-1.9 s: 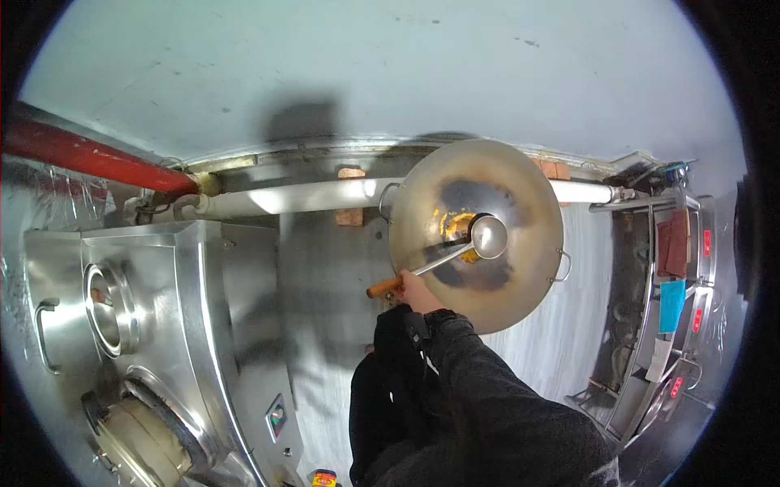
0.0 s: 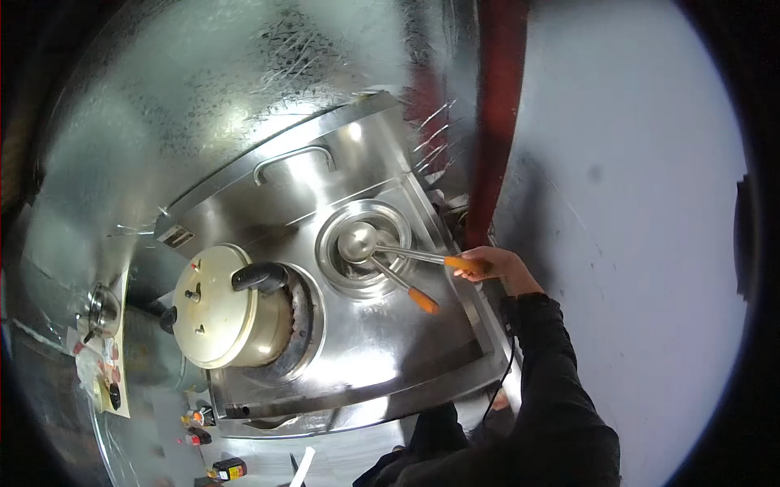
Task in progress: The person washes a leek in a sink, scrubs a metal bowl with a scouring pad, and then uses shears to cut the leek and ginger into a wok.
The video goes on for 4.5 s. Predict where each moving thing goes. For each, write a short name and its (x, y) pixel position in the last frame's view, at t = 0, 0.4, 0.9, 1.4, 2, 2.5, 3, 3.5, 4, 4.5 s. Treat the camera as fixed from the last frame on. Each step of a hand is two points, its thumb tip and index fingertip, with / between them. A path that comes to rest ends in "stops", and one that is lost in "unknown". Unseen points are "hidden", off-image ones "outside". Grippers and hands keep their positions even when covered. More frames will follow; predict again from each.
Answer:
leek: hidden (312, 484) outside outside outside outside outside outside outside outside

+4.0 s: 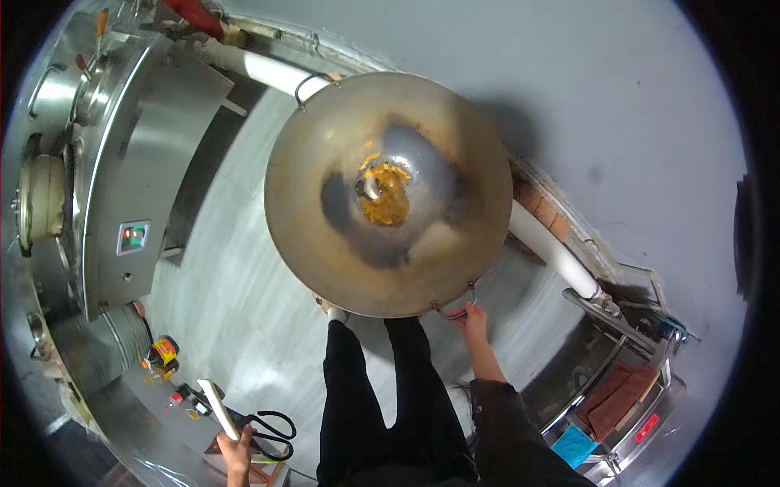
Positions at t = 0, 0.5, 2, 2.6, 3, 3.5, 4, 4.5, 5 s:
leek: (232, 432) (226, 471) (128, 443) (220, 347) (219, 325) (209, 316) (254, 316) (280, 333) (289, 318)
black-handled shears: (246, 424) (240, 459) outside (415, 404) (384, 408) (398, 410) (401, 438) (398, 410) (412, 413)
left hand: (248, 427)/(246, 432) (245, 468)/(238, 463) (152, 469)/(139, 433) (286, 349)/(260, 323) (278, 323)/(264, 302) (310, 326)/(292, 293) (310, 313)/(296, 294) (341, 340)/(331, 317) (321, 327)/(316, 294)
right hand: (470, 300)/(464, 307) (385, 400)/(379, 393) outside (409, 427)/(420, 436) (386, 440)/(380, 419) (397, 429)/(401, 448) (389, 483)/(386, 432) (395, 436)/(383, 420) (417, 428)/(406, 445)

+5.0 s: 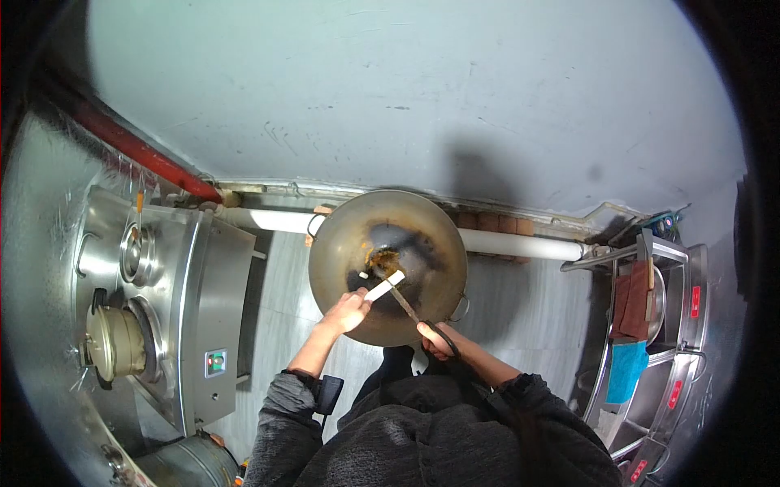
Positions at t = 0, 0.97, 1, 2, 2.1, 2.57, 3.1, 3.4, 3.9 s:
leek: (358, 306) (358, 305) (358, 306) (362, 307) (362, 307) (312, 282) (325, 286) (336, 292) (341, 301)
black-handled shears: (417, 321) (413, 321) (412, 321) (411, 328) (412, 328) (422, 320) (398, 328) (404, 323) (413, 322)
left hand: (370, 300)/(365, 296) (373, 297)/(370, 300) (373, 297)/(370, 300) (380, 295)/(374, 296) (379, 296)/(374, 299) (315, 263)/(316, 266) (289, 281)/(300, 281) (309, 285)/(310, 287) (322, 292)/(325, 294)
right hand: (420, 323)/(429, 347) (413, 325)/(423, 343) (414, 324)/(425, 344) (419, 328)/(415, 350) (419, 328)/(413, 351) (426, 324)/(422, 343) (403, 336)/(403, 350) (404, 327)/(404, 343) (416, 320)/(420, 346)

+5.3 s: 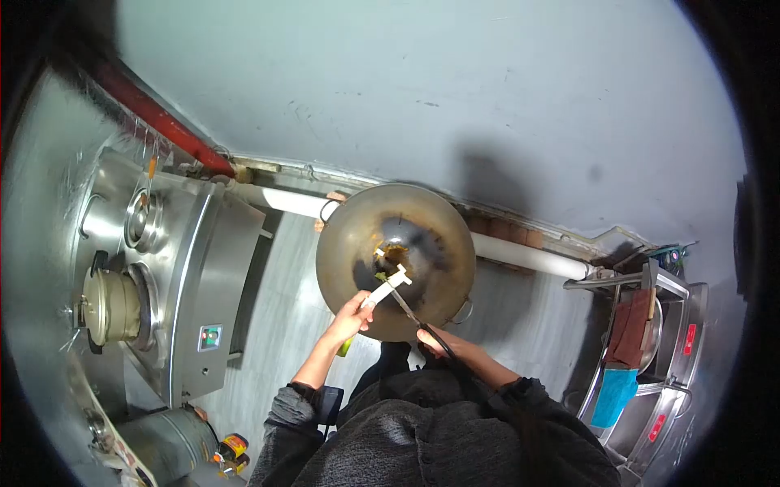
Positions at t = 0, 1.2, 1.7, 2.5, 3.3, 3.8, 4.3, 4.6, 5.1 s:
leek: (366, 307) (339, 290) (344, 288) (346, 295) (342, 285) (349, 304) (365, 307) (363, 308) (372, 294)
black-handled shears: (418, 324) (401, 327) (403, 325) (402, 328) (417, 321) (425, 324) (416, 324) (414, 317) (422, 327)
left hand: (373, 304)/(376, 301) (328, 281)/(331, 279) (338, 279)/(339, 277) (343, 287)/(345, 285) (339, 276)/(343, 277) (348, 299)/(351, 297) (364, 305)/(371, 300) (361, 300)/(366, 296) (374, 294)/(379, 290)
right hand: (415, 333)/(421, 340) (402, 332)/(396, 348) (407, 324)/(395, 347) (407, 326)/(403, 351) (417, 326)/(422, 354) (424, 338)/(428, 339) (416, 336)/(419, 345) stops

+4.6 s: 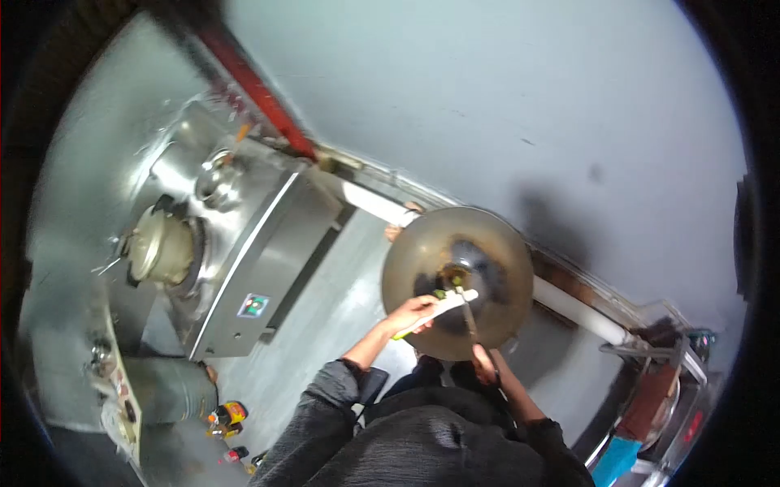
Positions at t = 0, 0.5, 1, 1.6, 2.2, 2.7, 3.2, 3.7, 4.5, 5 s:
leek: (431, 314) (443, 303) (441, 309) (445, 310) (450, 307) (453, 308) (441, 296) (459, 304) stops
left hand: (432, 307)/(437, 304) (446, 303)/(451, 302) (448, 310)/(452, 306) (451, 311)/(443, 316) (453, 309)/(445, 312) (453, 309)/(446, 315) (438, 299)/(444, 291) (449, 307)/(447, 304) stops
right hand: (477, 345)/(476, 365) (479, 352)/(474, 365) (477, 345)/(476, 372) (473, 349)/(467, 362) (479, 346)/(468, 363) (479, 347)/(475, 371) (482, 349)/(481, 370) (467, 352)/(461, 360) (474, 348)/(464, 363) (475, 349)/(465, 366)

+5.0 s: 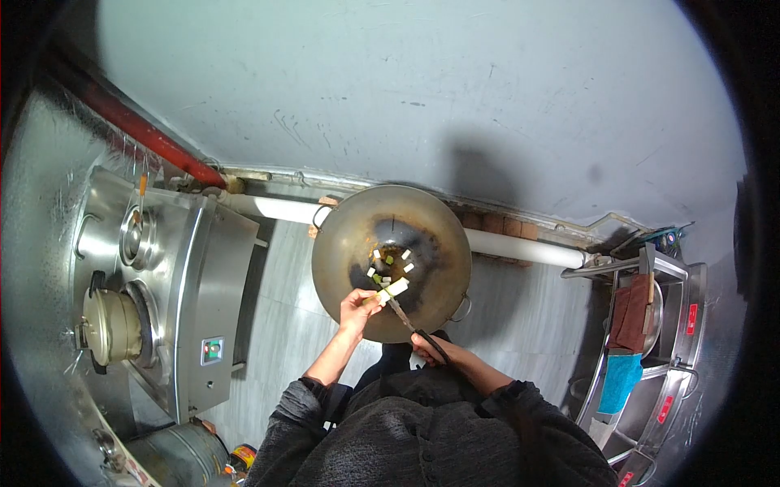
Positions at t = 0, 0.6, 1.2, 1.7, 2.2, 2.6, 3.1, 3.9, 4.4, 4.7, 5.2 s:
black-handled shears: (413, 330) (438, 315) (447, 301) (373, 384) outside (194, 483) (157, 465) (148, 467) (163, 478) outside (240, 477)
piece of ginger: hidden hidden hidden hidden hidden hidden outside outside (125, 480) outside (194, 470)
left hand: (378, 297)/(375, 294) (374, 291)/(371, 286) (323, 420)/(317, 419) outside outside outside outside outside (132, 481)/(124, 471) outside/(159, 479) (210, 460)/(221, 454)
right hand: (416, 334)/(417, 351) (439, 321)/(447, 347) (444, 312)/(455, 320) (377, 389)/(381, 391) outside outside (167, 476)/(164, 470) (154, 476)/(153, 472) outside/(172, 485) outside (228, 484)/(243, 478)

